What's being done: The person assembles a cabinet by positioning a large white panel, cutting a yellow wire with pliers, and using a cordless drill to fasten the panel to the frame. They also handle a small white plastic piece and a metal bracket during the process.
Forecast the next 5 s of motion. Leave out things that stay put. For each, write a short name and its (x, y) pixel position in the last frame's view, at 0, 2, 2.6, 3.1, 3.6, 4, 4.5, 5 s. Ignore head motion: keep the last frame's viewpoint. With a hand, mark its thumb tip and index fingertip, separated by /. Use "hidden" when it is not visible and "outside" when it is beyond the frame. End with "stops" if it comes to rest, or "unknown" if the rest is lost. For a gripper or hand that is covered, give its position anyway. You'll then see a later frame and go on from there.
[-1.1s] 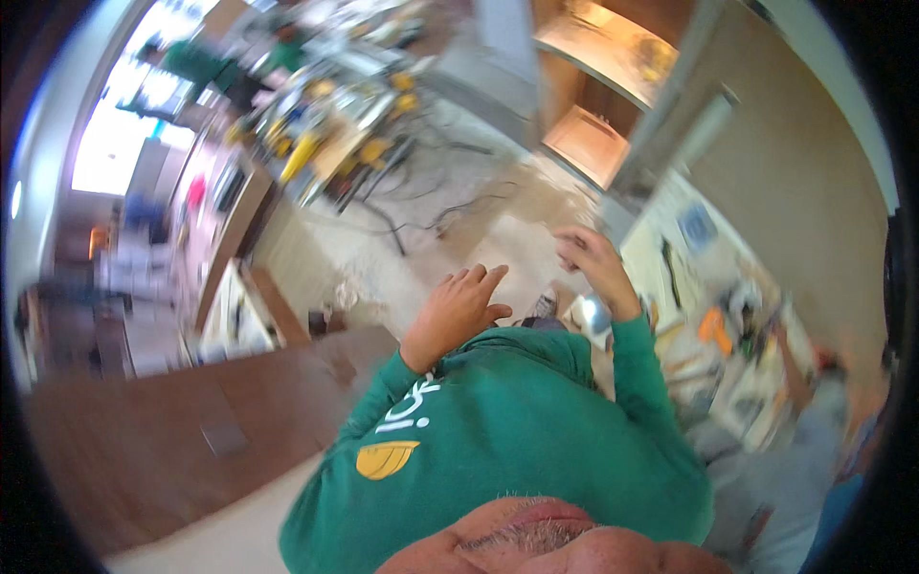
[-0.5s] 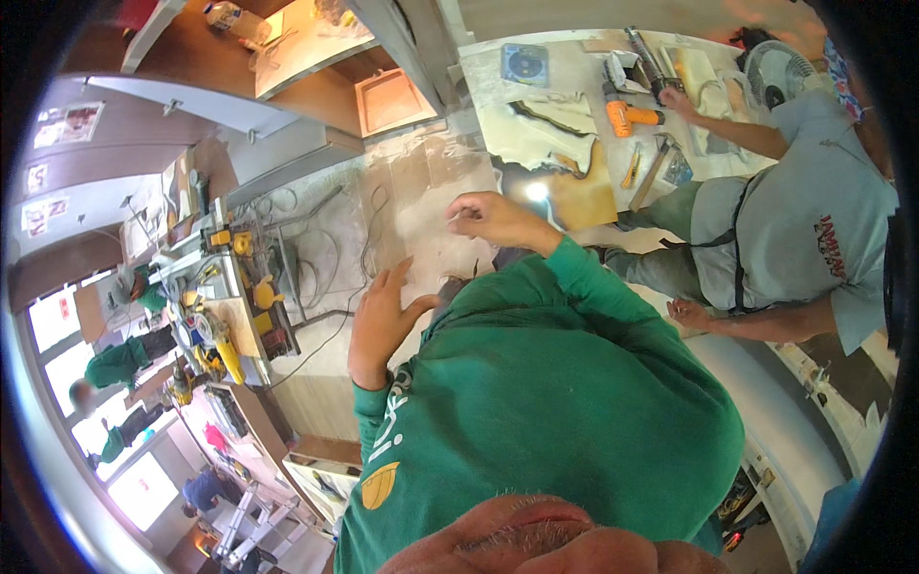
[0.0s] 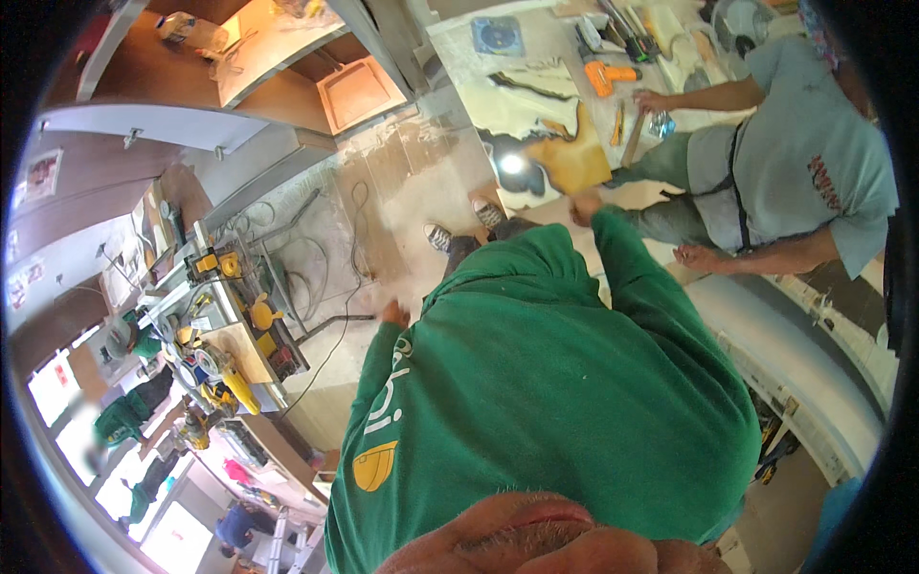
small white cardboard box of screws: (597, 34) (597, 34) (597, 34) (582, 35) (565, 43) (548, 49) (517, 54) (484, 47)
left hand: (410, 305)/(400, 292) (363, 194)/(361, 191) (372, 194)/(371, 197) (378, 173)/(377, 175) (384, 154)/(386, 157) (389, 123)/(387, 125) (393, 149)/(393, 152) (404, 87)/(407, 94)
right hand: (566, 204)/(568, 210) (592, 46)/(603, 40) (605, 60)/(609, 65) (594, 55)/(596, 56) (579, 75)/(579, 78) (576, 78)/(572, 81) (556, 64)/(552, 63) (523, 80)/(513, 71)

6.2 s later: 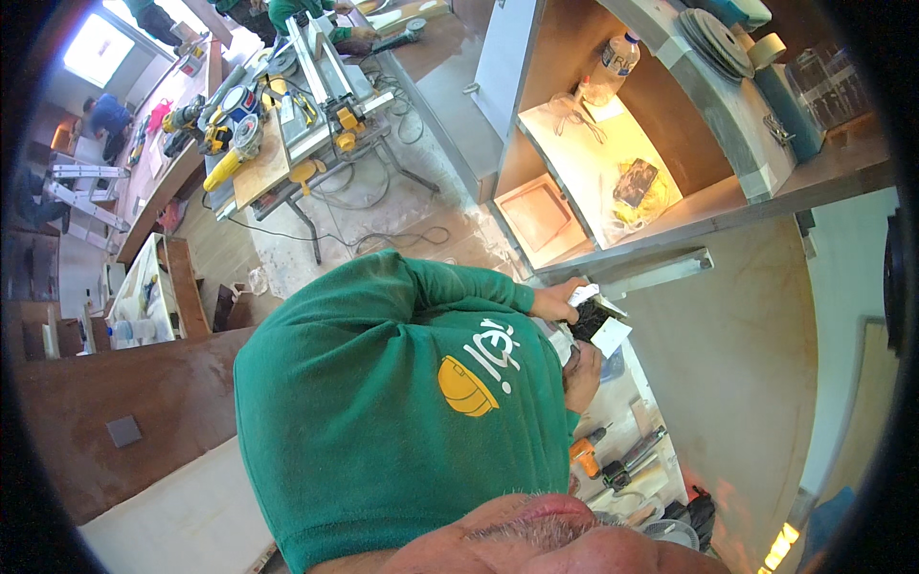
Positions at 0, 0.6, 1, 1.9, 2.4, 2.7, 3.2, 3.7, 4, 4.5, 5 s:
small white cardboard box of screws: (592, 319) (590, 319) (590, 312) (575, 324) (575, 332) (581, 331) (580, 343) (575, 360) (581, 372) (582, 395) (549, 407)
left hand: (576, 322)/(588, 289) (574, 321)/(590, 288) (574, 317)/(589, 285) (565, 339)/(590, 320) (567, 339)/(593, 317) (566, 329)/(588, 302) (564, 342)/(593, 320) (563, 357)/(589, 336) (572, 367)/(598, 346) (571, 382)/(599, 364) (542, 384)/(566, 376)
right hand: (578, 352)/(581, 340) (577, 351)/(584, 343) (604, 351)/(611, 343) (566, 335)/(572, 332) (572, 337)/(576, 332) (599, 350)/(601, 343) (578, 358)/(581, 356) (569, 366)/(571, 364) (573, 387)/(582, 379) (570, 418)/(580, 412) (547, 436)/(557, 438)

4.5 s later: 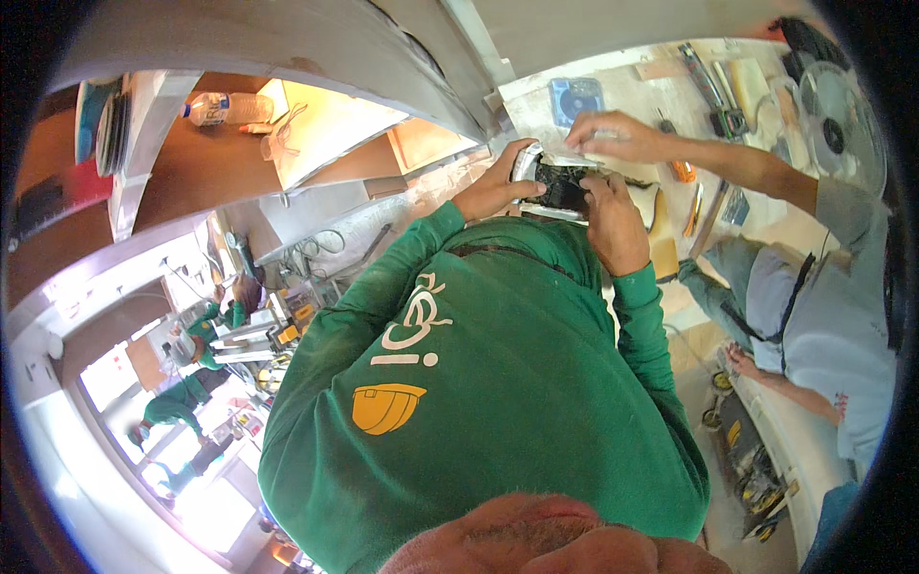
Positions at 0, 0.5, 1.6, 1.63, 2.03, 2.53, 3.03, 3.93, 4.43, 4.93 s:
small white cardboard box of screws: (557, 187) (562, 232) (569, 345) (568, 346) (592, 291) (598, 237) (597, 237) hidden hidden hidden
orange cordless drill: (679, 162) (679, 162) (679, 162) (679, 162) (679, 162) (679, 162) (679, 162) (665, 342) (525, 398) (453, 471)
few small screws: hidden (575, 241) (599, 436) (604, 438) (596, 448) (557, 386) hidden hidden hidden hidden
left hand: (543, 191)/(537, 142) (537, 225)/(546, 184) (554, 335)/(559, 301) (553, 334)/(557, 300) (575, 276)/(577, 247) (591, 217)/(588, 186) (530, 225)/(532, 203) (660, 392)/(669, 382) (528, 462)/(521, 451) (430, 503)/(436, 495)
right hand: (592, 201)/(588, 185) (586, 256)/(591, 247) (607, 439)/(606, 435) (613, 442)/(611, 439) (606, 453)/(604, 449) (560, 387)/(557, 383) (586, 284)/(598, 287) (450, 344)/(448, 341) (442, 355)/(440, 353) (440, 427)/(441, 428)

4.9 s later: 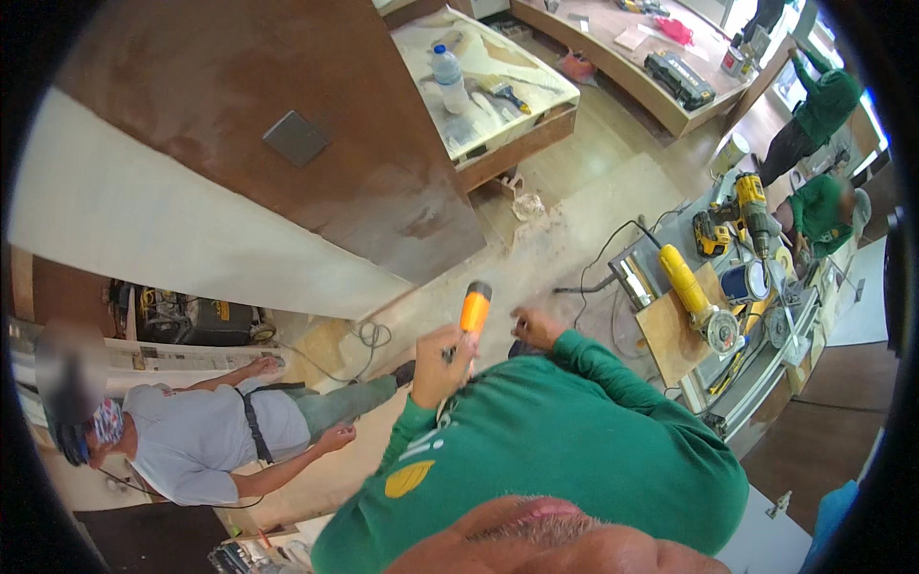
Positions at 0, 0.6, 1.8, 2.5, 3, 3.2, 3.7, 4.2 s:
orange cordless drill: (471, 319) (560, 103) (549, 26) (505, 87) (511, 87) (513, 80) (516, 63) (521, 36)
left hand: (474, 337)/(471, 354) (518, 126)/(516, 149) (502, 40)/(512, 49) (472, 88)/(473, 99) (480, 90)/(468, 100) (482, 82)/(468, 94) (485, 66)/(468, 70) (583, 24)/(576, 24)
right hand: (515, 333)/(515, 316) (559, 226)/(582, 186) (565, 43)/(561, 52) (615, 46)/(614, 64) (622, 36)/(622, 46) (619, 34)/(620, 45) (602, 23)/(603, 32) (664, 93)/(669, 105)

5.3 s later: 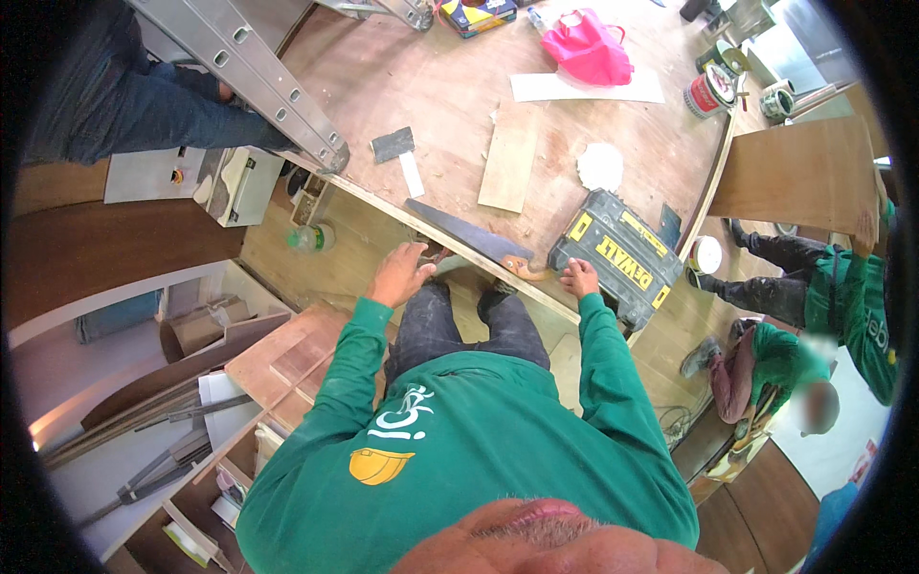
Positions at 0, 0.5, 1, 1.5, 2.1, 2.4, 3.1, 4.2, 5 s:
long yellow wire: hidden hidden hidden hidden outside outside outside (462, 47) (512, 75)
left hand: (432, 270)/(423, 248) (399, 243)/(398, 226) (403, 150)/(401, 133) (450, 84)/(430, 69) (461, 62)/(433, 55) (460, 64)/(433, 56) (458, 67)/(432, 58) (420, 109)/(432, 118) (383, 209)/(386, 219)
right hand: (569, 258)/(569, 260) (522, 348)/(521, 355) (467, 287)/(477, 294) (483, 253)/(492, 258) (576, 40)/(585, 38) (575, 18)/(591, 18) (613, 8)/(638, 18) (449, 109)/(445, 116) (487, 118)/(483, 123)

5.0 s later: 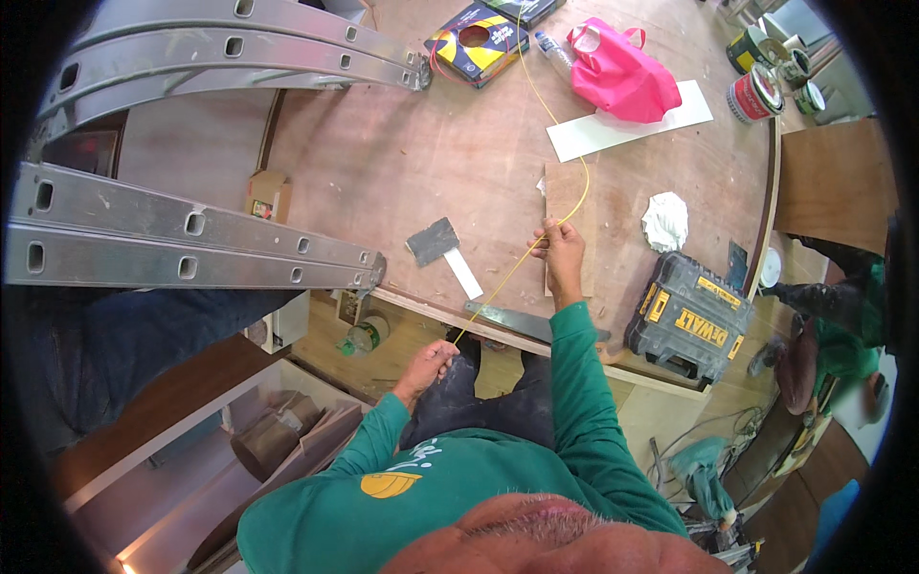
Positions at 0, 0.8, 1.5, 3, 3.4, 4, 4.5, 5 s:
long yellow wire: (583, 179) (500, 94) (550, 93) stops
short yellow wire: hidden hidden hidden hidden hidden hidden (491, 117) (449, 170)
short red wire: hidden hidden hidden hidden hidden hidden (430, 97) (426, 202)
left hand: (451, 348)/(456, 355) (453, 146)/(427, 134) (458, 143)/(437, 131) outside (418, 4)/(409, 10) outside (460, 127)/(471, 136) (449, 265)/(447, 273)
right hand: (548, 220)/(544, 223) (524, 168)/(527, 158) (554, 86)/(571, 75) (554, 89)/(572, 77) (555, 93)/(574, 79) (554, 92)/(574, 78) (555, 87)/(574, 75) (562, 100)/(578, 84)

